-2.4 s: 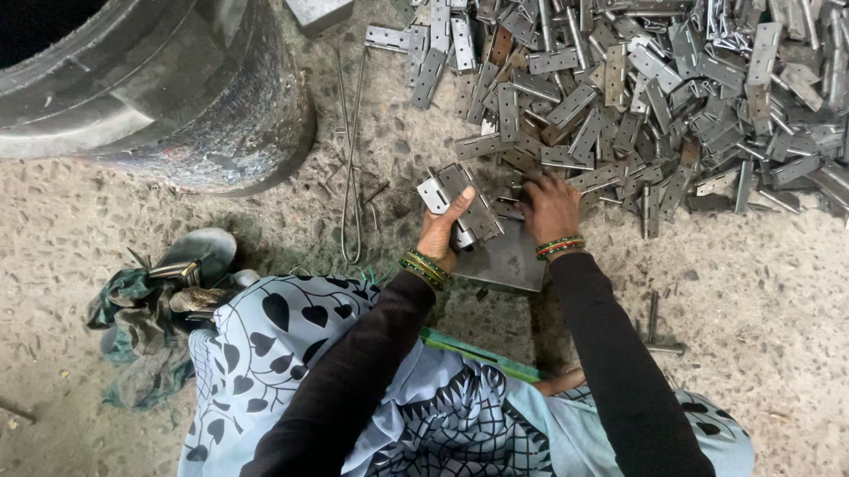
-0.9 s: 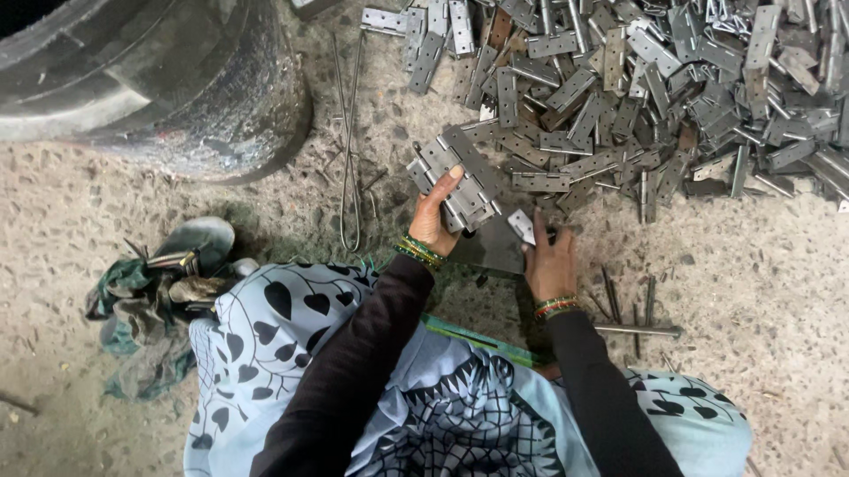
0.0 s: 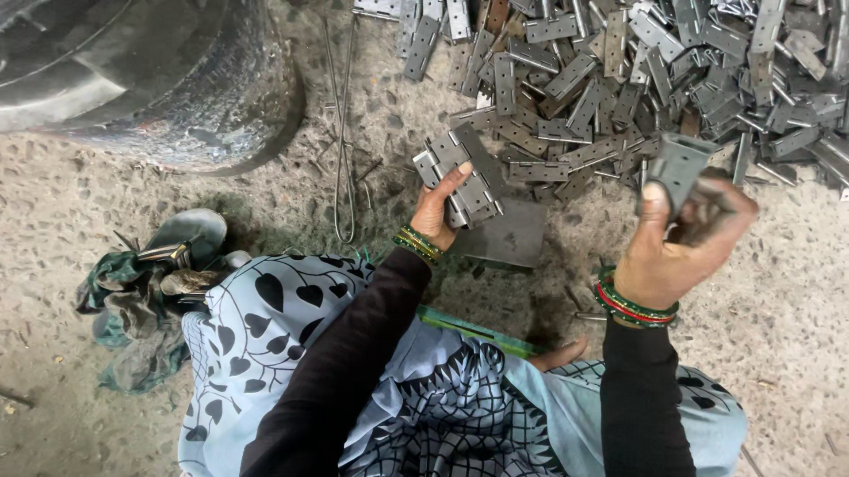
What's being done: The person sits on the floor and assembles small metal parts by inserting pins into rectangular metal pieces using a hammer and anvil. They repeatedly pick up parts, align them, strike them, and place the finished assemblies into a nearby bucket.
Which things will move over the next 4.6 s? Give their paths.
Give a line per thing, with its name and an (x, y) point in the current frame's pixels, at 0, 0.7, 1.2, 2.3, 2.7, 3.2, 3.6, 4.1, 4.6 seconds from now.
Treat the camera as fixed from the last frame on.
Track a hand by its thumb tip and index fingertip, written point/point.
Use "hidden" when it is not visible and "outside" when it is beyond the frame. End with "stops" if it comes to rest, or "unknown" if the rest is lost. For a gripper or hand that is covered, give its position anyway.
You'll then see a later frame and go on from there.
stack of metal hinges: (459, 176) (458, 173) (454, 178) (455, 173) (457, 180) (459, 181) (458, 179) (465, 177) (488, 188)
metal hinge: (679, 170) (531, 230) (575, 199) (530, 206) (544, 184) (522, 205) (527, 191) (527, 157) (516, 194)
left hand: (464, 171)/(464, 160) (466, 169)/(466, 161) (462, 166)/(461, 157) (458, 169)/(458, 161) (466, 171)/(466, 162) (465, 171)/(465, 162) (467, 171)/(468, 164) (471, 173)/(470, 166) (509, 221)/(496, 171)
right hand: (646, 196)/(681, 195) (521, 248)/(557, 236) (577, 229)/(592, 192) (519, 243)/(528, 224) (562, 198)/(567, 195) (533, 212)/(557, 216) (534, 209)/(550, 222) (528, 180)/(539, 182) (517, 226)/(531, 185)

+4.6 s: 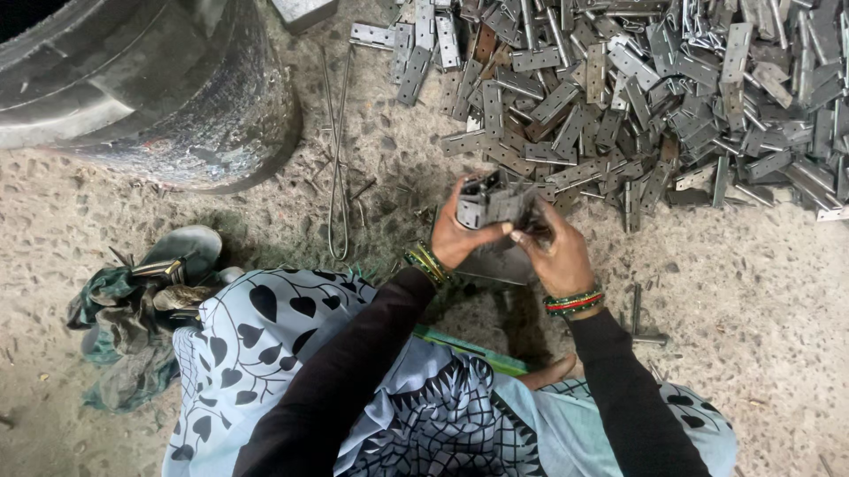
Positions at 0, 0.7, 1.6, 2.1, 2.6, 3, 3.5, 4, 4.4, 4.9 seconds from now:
stack of metal hinges: (486, 203) (496, 231) (493, 225) (491, 230) (492, 230) (494, 227) (491, 232) (489, 231) (477, 210) outside
small metal hammer: (646, 339) (646, 339) (633, 212) (524, 221) (516, 222) (505, 233) (517, 227) (586, 258) stops
left hand: (506, 233)/(493, 186) (505, 256)/(509, 214) (497, 257)/(502, 210) (494, 260)/(499, 214) (497, 261)/(501, 219) (501, 260)/(502, 215) (497, 257)/(495, 213) (499, 255)/(496, 211) (491, 234)/(486, 208) (62, 23)/outside
right hand: (513, 239)/(526, 201) (538, 262)/(548, 237) (629, 256)/(625, 244) (546, 280)/(555, 257) (528, 292)/(535, 261) (516, 292)/(523, 259) (521, 285)/(527, 257) (565, 283)/(585, 284) (501, 253)/(522, 214) (619, 293)/(656, 230)

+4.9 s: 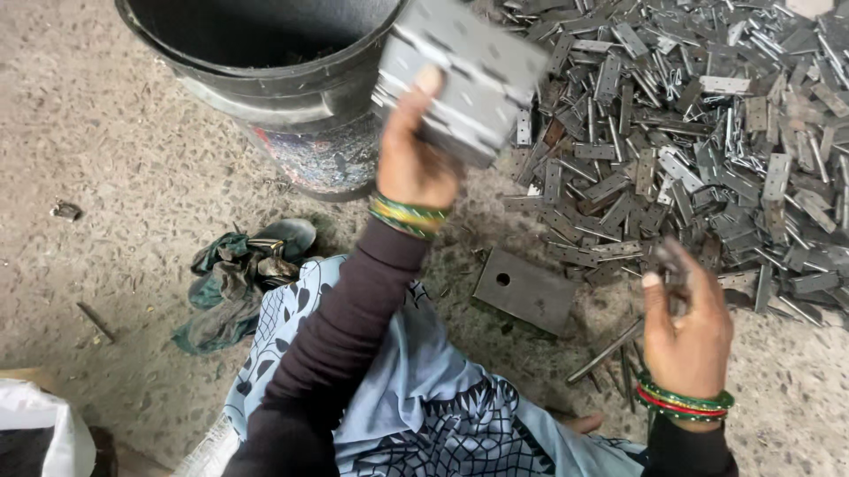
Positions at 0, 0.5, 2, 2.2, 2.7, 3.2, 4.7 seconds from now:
metal hinge: hidden hidden (521, 262) (509, 260) (511, 264) (585, 265) (466, 253)
metal hinge: hidden hidden (511, 232) (511, 232) (511, 232) (511, 232) (558, 238)
left hand: (419, 91)/(435, 58) (527, 134)/(527, 108) (507, 283)/(505, 278) (508, 284)/(505, 279) (505, 260)/(501, 254) (509, 261)/(503, 257) (489, 247)/(489, 254)
right hand: (641, 280)/(664, 243) (557, 332)/(561, 309) (548, 295)/(554, 289) (530, 276)/(531, 260) (531, 262)/(535, 247) (587, 267)/(573, 276) (567, 240)/(562, 242)

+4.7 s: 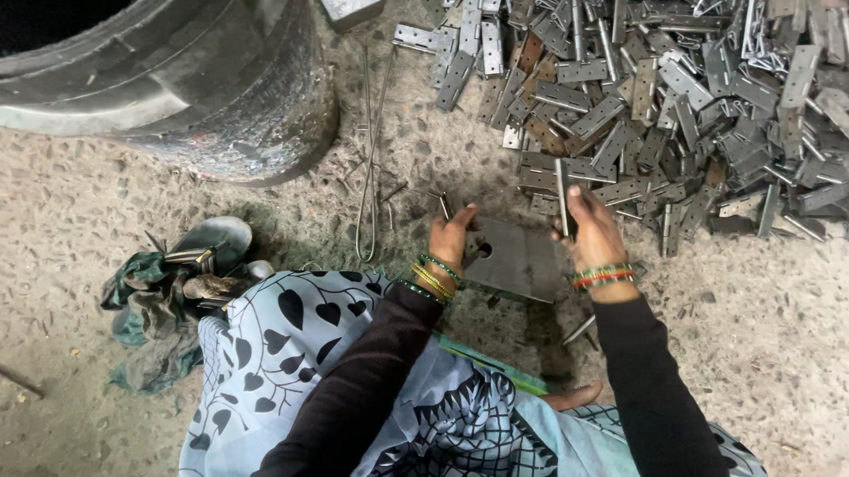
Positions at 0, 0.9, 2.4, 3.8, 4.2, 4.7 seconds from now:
metal hinge: (562, 196) (518, 250) hidden hidden hidden hidden
metal hinge: hidden (574, 210) (541, 243) (524, 234) (508, 230) (528, 236)
left hand: (471, 206)/(472, 211) (520, 249)/(501, 252) (488, 220)/(486, 230) (504, 239)/(487, 242) (516, 245)/(504, 234) (513, 247)/(508, 233)
right hand: (574, 196)/(567, 193) (533, 266)/(529, 265) (543, 269)/(556, 238) (527, 258)/(523, 258) (523, 258)/(521, 251) (548, 246)/(531, 242)

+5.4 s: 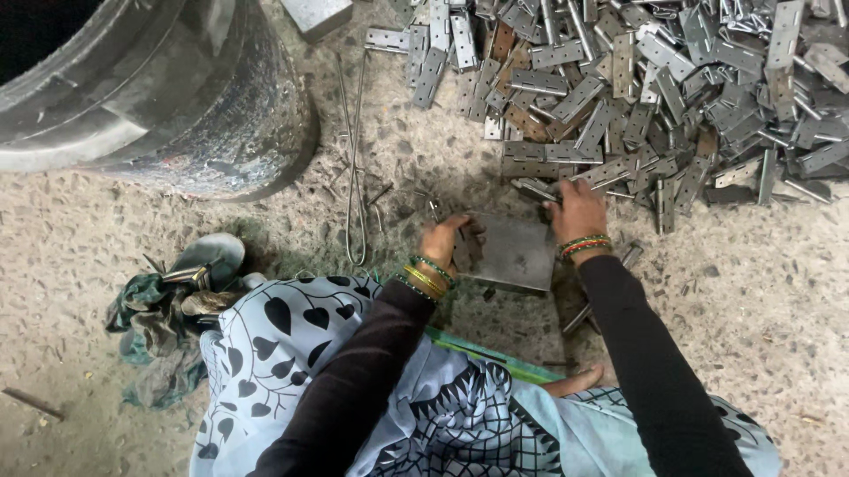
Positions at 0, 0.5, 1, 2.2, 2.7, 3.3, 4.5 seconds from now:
small stack of metal hinges: (458, 238) (465, 243) (461, 233) (460, 224) (461, 233) (477, 239) (469, 235)
metal hinge: (536, 189) (572, 219) (512, 249) hidden hidden hidden hidden
metal hinge: (608, 172) (608, 172) (608, 172) (625, 178) (523, 248) hidden hidden
metal hinge: hidden hidden hidden (583, 200) (583, 200) (587, 195) (533, 240)
left hand: (466, 213)/(473, 219) (477, 217)/(474, 223) (490, 228)/(472, 239) (484, 225)/(480, 225) (484, 228)/(483, 235) (496, 226)/(499, 227) (501, 232)/(476, 246)
right hand: (550, 205)/(564, 184) (574, 230)/(559, 229) (522, 244)/(526, 243) (623, 212)/(653, 183) (529, 267)/(538, 236) (572, 199)/(606, 196) (534, 257)/(562, 238)

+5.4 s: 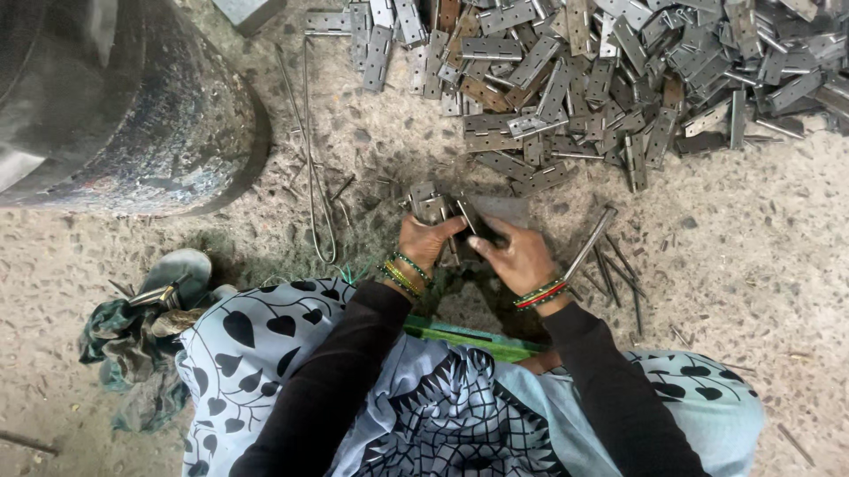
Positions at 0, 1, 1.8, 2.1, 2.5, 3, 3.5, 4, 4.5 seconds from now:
small stack of metal hinges: (435, 217) (407, 207) (412, 205) (419, 202) (415, 205) (431, 212) (430, 213) (436, 204) (438, 211)
metal hinge: hidden (492, 216) (565, 216) stops
metal hinge: hidden hidden hidden (505, 157) (528, 161) (480, 216) (448, 221) hidden hidden
left hand: (463, 222)/(455, 210) (437, 203)/(422, 217) (440, 201)/(422, 208) (445, 203)/(436, 208) (445, 203)/(439, 206) (463, 210)/(444, 225) (444, 198)/(451, 207) (421, 189)/(445, 190) (449, 197)/(448, 191)
right hand: (470, 242)/(478, 217) (502, 230)/(509, 202) (574, 215)/(585, 202) (517, 177)/(532, 153) (536, 184)/(542, 195) (492, 224)/(503, 216) (464, 221)/(465, 203) (549, 113)/(569, 111) (575, 209)/(566, 192)

